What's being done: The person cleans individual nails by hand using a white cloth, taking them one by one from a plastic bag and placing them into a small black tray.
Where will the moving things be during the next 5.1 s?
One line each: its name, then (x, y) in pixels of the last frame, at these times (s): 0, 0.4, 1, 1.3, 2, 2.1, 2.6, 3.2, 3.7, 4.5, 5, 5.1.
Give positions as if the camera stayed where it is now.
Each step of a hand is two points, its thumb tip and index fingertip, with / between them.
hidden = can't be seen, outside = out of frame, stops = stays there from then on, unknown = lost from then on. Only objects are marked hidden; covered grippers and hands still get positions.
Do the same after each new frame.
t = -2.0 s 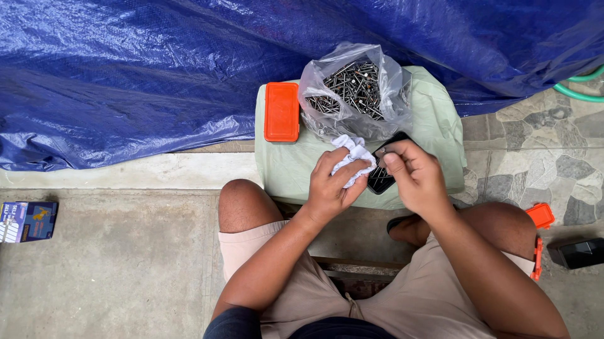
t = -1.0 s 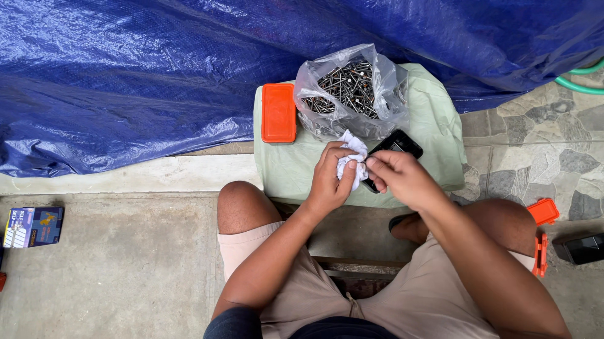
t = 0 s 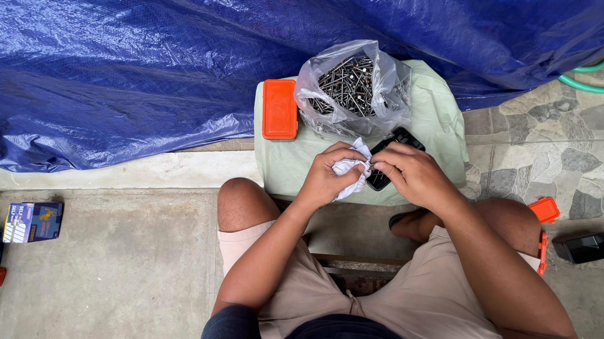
white cloth: (353, 169) (356, 182) (352, 164) (341, 160) (348, 171) (349, 171) (347, 171) (349, 171) (356, 157) (350, 158) (362, 160) (356, 160)
metal nail: (369, 166) (371, 171) (371, 167) (390, 156) hidden hidden hidden hidden hidden hidden hidden hidden
metal nail: hidden hidden hidden hidden hidden hidden hidden (368, 70) (376, 144) (372, 156) stops
left hand: (364, 170)/(366, 160) (360, 171)/(366, 168) (358, 159)/(361, 155) (339, 146)/(344, 142) (353, 155)/(356, 146) (355, 157)/(357, 147) (354, 156)/(356, 148) (356, 155)/(358, 147) (349, 146)/(353, 129) (342, 145)/(346, 129) (375, 171)/(368, 142) (366, 151)/(364, 151)
right hand: (378, 162)/(373, 165) (376, 166)/(370, 173) (378, 159)/(372, 165) (400, 152)/(394, 149) (361, 111)/(351, 104) (366, 100)/(365, 89) (355, 76)/(349, 76) (374, 71)/(374, 66) (385, 135)/(379, 145) (382, 159)/(377, 172) (378, 157)/(373, 161) (373, 157)/(371, 163)

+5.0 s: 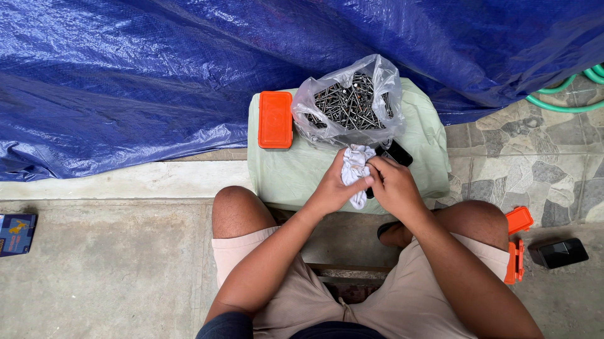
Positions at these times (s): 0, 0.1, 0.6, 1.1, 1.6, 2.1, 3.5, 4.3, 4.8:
white cloth: (356, 169) (350, 169) (345, 171) (347, 172) (342, 174) (343, 178) (353, 180) (349, 201) (342, 182)
metal nail: (365, 165) (362, 163) (356, 168) (356, 165) (355, 169) (353, 172) (354, 158) (383, 164) (353, 158)
left hand: (368, 180)/(361, 152) (359, 161)/(357, 161) (351, 162)/(348, 158) (343, 155)/(340, 140) (321, 145)/(333, 159) (342, 154)/(345, 152) (361, 175)/(357, 160) (363, 197)/(363, 197) (340, 159)/(352, 153)
right hand: (371, 166)/(366, 170) (366, 166)/(364, 172) (363, 172)/(362, 182) (362, 168)/(365, 181) (361, 172)/(367, 183) (360, 173)/(360, 181) (368, 173)/(364, 183) (395, 144)/(387, 149) (365, 165)/(363, 160)

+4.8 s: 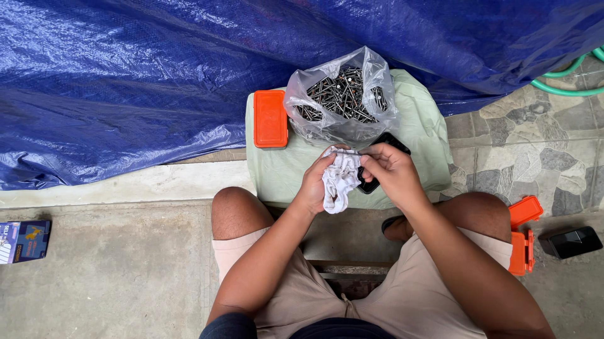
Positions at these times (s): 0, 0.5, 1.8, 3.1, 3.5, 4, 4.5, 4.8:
white cloth: (340, 178) (341, 171) (319, 154) (340, 170) (337, 167) stops
metal nail: (350, 153) (339, 151) (364, 163) hidden hidden hidden hidden hidden
metal nail: hidden hidden hidden hidden hidden hidden (347, 94) (371, 145)
left hand: (337, 155)/(349, 148) (348, 161)/(343, 137) (326, 140)/(323, 131) (352, 158)/(347, 154) (348, 156)/(344, 152) (349, 155)/(345, 152) (348, 153)/(345, 149) (345, 155)/(340, 140)
right hand: (362, 160)/(361, 155) (359, 167)/(360, 168) (370, 161)/(367, 158) (343, 110)/(346, 105) (342, 86)/(341, 81) (337, 88)/(337, 83) (364, 96)/(363, 94) (376, 150)/(373, 149)

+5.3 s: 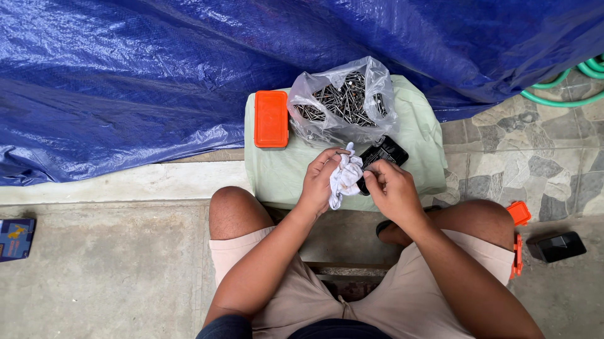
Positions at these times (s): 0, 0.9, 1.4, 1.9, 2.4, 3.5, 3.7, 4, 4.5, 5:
white cloth: (345, 175) (364, 198) (348, 181) (348, 172) (329, 157) (302, 140) (316, 150) (315, 149) (329, 159) (317, 172)
metal nail: (361, 170) (365, 173) (385, 150) (356, 161) (353, 163) (359, 171) (373, 155) (387, 163) hidden hidden
left hand: (339, 157)/(349, 152) (372, 190)/(371, 186) (350, 170)/(351, 166) (352, 174)/(353, 154) (333, 143)/(336, 143) (298, 126)/(303, 129) (314, 140)/(318, 141) (313, 140)/(315, 139) (336, 157)/(333, 148) (325, 171)/(324, 161)
right hand: (368, 174)/(367, 175) (365, 177)/(365, 170) (399, 147)/(396, 148) (364, 170)/(362, 164) (366, 174)/(363, 168) (367, 178)/(364, 174) (388, 158)/(384, 155) (401, 158)/(401, 157) (380, 150)/(377, 146) (317, 173)/(309, 159)

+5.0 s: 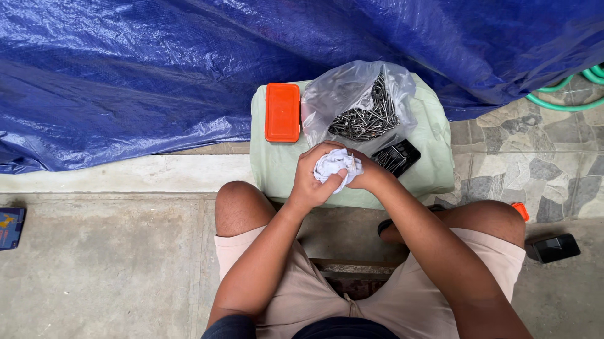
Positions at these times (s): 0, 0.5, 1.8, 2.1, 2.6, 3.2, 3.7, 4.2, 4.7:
white cloth: (337, 168) (332, 152) (361, 169) (365, 172) (365, 172) (373, 183) (372, 174) (365, 169) (337, 147)
metal nail: hidden hidden (373, 169) (377, 168) (377, 169) (392, 176) (392, 154) (368, 161) (378, 168)
left hand: (345, 168)/(344, 157) (332, 150)/(335, 142) (370, 169)/(369, 154) (376, 175)/(376, 160) (379, 172)/(375, 165) (381, 192)/(383, 182) (381, 173)/(378, 164) (376, 165)/(375, 165) (342, 132)/(343, 137)
right hand: (334, 169)/(324, 155) (350, 115)/(362, 118) (380, 181)/(378, 180) (381, 179)/(377, 182) (381, 179)/(379, 180) (401, 168)/(398, 168) (413, 155)/(411, 153) (379, 179)/(378, 179) (388, 178)/(387, 177)

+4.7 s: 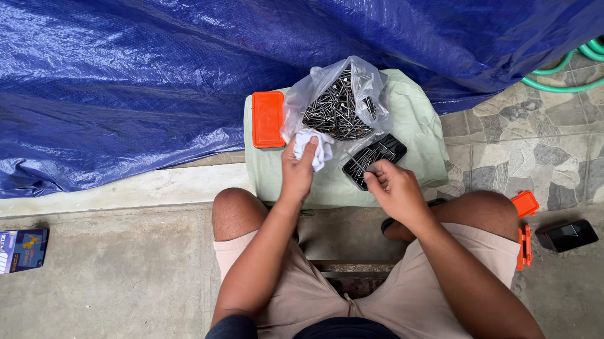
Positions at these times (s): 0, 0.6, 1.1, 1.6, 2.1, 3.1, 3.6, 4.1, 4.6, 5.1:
white cloth: (313, 148) (337, 164) (295, 147) (298, 149) (302, 148) (327, 154) (341, 158) (324, 151) (344, 165) (346, 176)
metal nail: (360, 166) (351, 174) (397, 146) (383, 148) hidden hidden hidden hidden hidden hidden
metal nail: hidden hidden hidden hidden hidden (340, 156) (337, 140) (339, 164) (347, 153) (352, 163)
left hand: (317, 134)/(317, 138) (349, 160)/(346, 155) (294, 136)/(293, 138) (300, 139)/(301, 136) (307, 140)/(306, 139) (332, 150)/(328, 147) (341, 152)/(348, 148) (320, 142)/(326, 141) (351, 162)/(351, 155) (357, 178)/(357, 172)
right hand: (370, 175)/(369, 174) (359, 176)/(358, 175) (418, 148)/(416, 145) (390, 151)/(387, 149) (345, 128)/(355, 125) (347, 165)/(347, 167) (351, 158)/(354, 158) (347, 174)/(350, 173) (356, 170)/(360, 170) (355, 163)/(354, 159)

